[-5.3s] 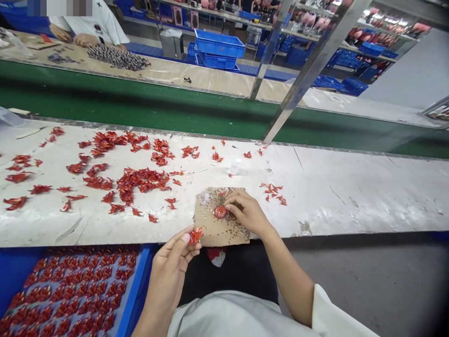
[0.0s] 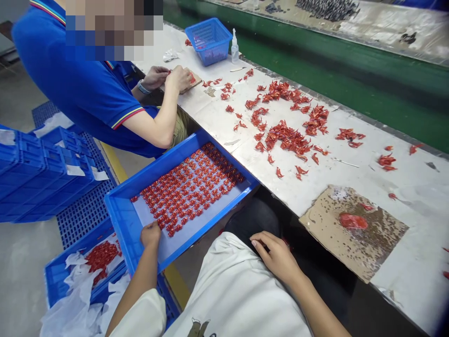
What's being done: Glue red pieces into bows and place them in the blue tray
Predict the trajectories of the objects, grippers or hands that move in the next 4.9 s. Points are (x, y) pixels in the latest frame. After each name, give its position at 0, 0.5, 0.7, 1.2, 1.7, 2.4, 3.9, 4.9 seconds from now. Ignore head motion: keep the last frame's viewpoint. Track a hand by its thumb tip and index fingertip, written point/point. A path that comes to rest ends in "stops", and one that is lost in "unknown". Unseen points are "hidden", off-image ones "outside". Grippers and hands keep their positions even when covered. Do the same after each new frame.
red plastic bow body: hidden hidden hidden hidden (270, 139) (278, 128) (320, 191) (378, 237)
small red plastic piece: hidden hidden hidden hidden hidden hidden (409, 230) (382, 241)
right hand: (258, 242)/(251, 243) (320, 267)/(307, 261) outside outside/(446, 264) outside/(428, 263) outside/(436, 265) (423, 230)/(404, 226) (409, 246)/(397, 240)

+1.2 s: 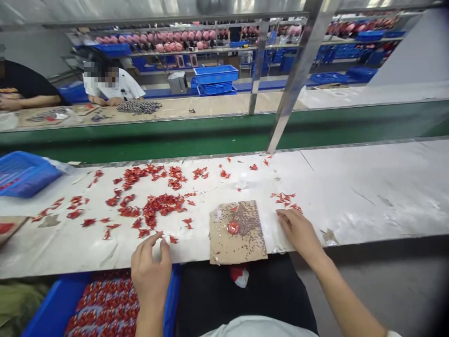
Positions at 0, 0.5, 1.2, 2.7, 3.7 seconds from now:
red plastic bow body: hidden (142, 233) (139, 222) (199, 241) (227, 254)
small red plastic piece: hidden hidden hidden (237, 228) (230, 254)
left hand: (165, 239)/(164, 233) (151, 228)/(144, 222) (145, 222)/(139, 214) (194, 245)/(192, 237) (224, 249)/(230, 245)
right hand: (282, 216)/(276, 211) (281, 216)/(275, 215) (280, 215)/(277, 214) (238, 225)/(237, 225) (231, 252)/(227, 251)

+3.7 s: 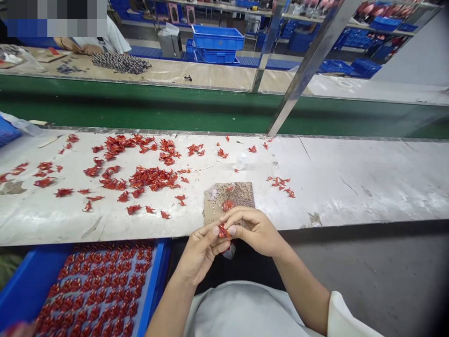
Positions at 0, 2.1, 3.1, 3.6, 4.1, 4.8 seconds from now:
red plastic bow body: (223, 231) outside outside outside outside outside
left hand: (220, 227)/(225, 223) outside outside unknown
right hand: (229, 230)/(225, 229) (194, 297)/(190, 300) (195, 305)/(190, 308) stops

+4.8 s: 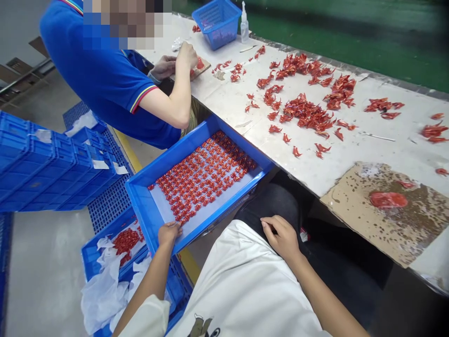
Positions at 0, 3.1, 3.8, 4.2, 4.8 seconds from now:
red plastic bow body: hidden hidden (307, 113) (315, 110) (342, 159)
left hand: (179, 220)/(178, 221) (299, 136)/(290, 124) (311, 117)/(306, 108) (322, 113)/(319, 101) (346, 158)/(333, 151)
right hand: (266, 224)/(261, 222) outside outside outside outside

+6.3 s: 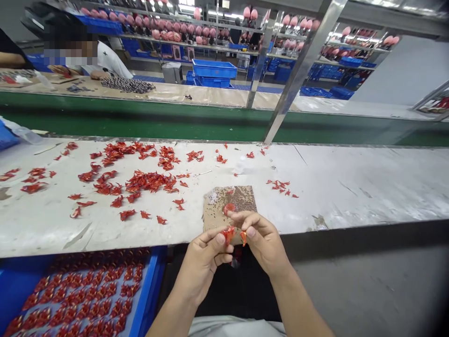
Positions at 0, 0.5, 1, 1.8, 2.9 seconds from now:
red plastic bow body: (229, 235) (230, 241) (230, 244) (224, 250) outside
small red plastic piece: (243, 237) (234, 242) (232, 244) hidden hidden
left hand: (225, 234)/(228, 230) (229, 237)/(233, 240) (230, 239)/(234, 242) (226, 251)/(228, 245) outside
right hand: (247, 227)/(243, 230) (237, 238)/(234, 239) (234, 240)/(232, 241) (228, 247)/(227, 249) (178, 329)/(169, 331)

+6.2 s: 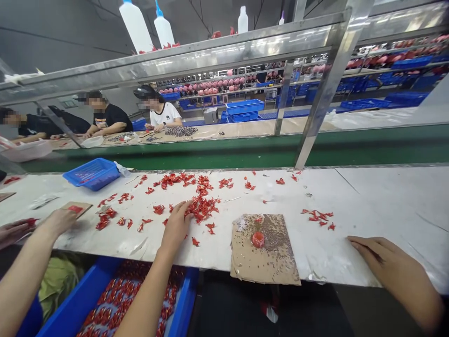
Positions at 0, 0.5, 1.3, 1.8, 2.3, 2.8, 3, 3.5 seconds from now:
red plastic bow body: hidden (186, 207) (224, 261) (237, 261) (262, 273) (259, 274) (259, 277) (230, 297)
small red plastic piece: hidden hidden (262, 238) (269, 247) (265, 265) (262, 271) hidden hidden
left hand: (190, 212)/(191, 201) (182, 205)/(183, 198) (224, 262)/(221, 248) (234, 263)/(235, 251) (259, 270)/(262, 258) (258, 272)/(262, 261) (260, 275)/(262, 263) (225, 307)/(228, 288)
right hand: (358, 246)/(351, 241) (359, 243)/(355, 239) (263, 233)/(260, 237) (270, 239)/(267, 243) (269, 270)/(266, 272) (266, 273)/(262, 275) (265, 273)/(262, 274) (231, 307)/(226, 292)

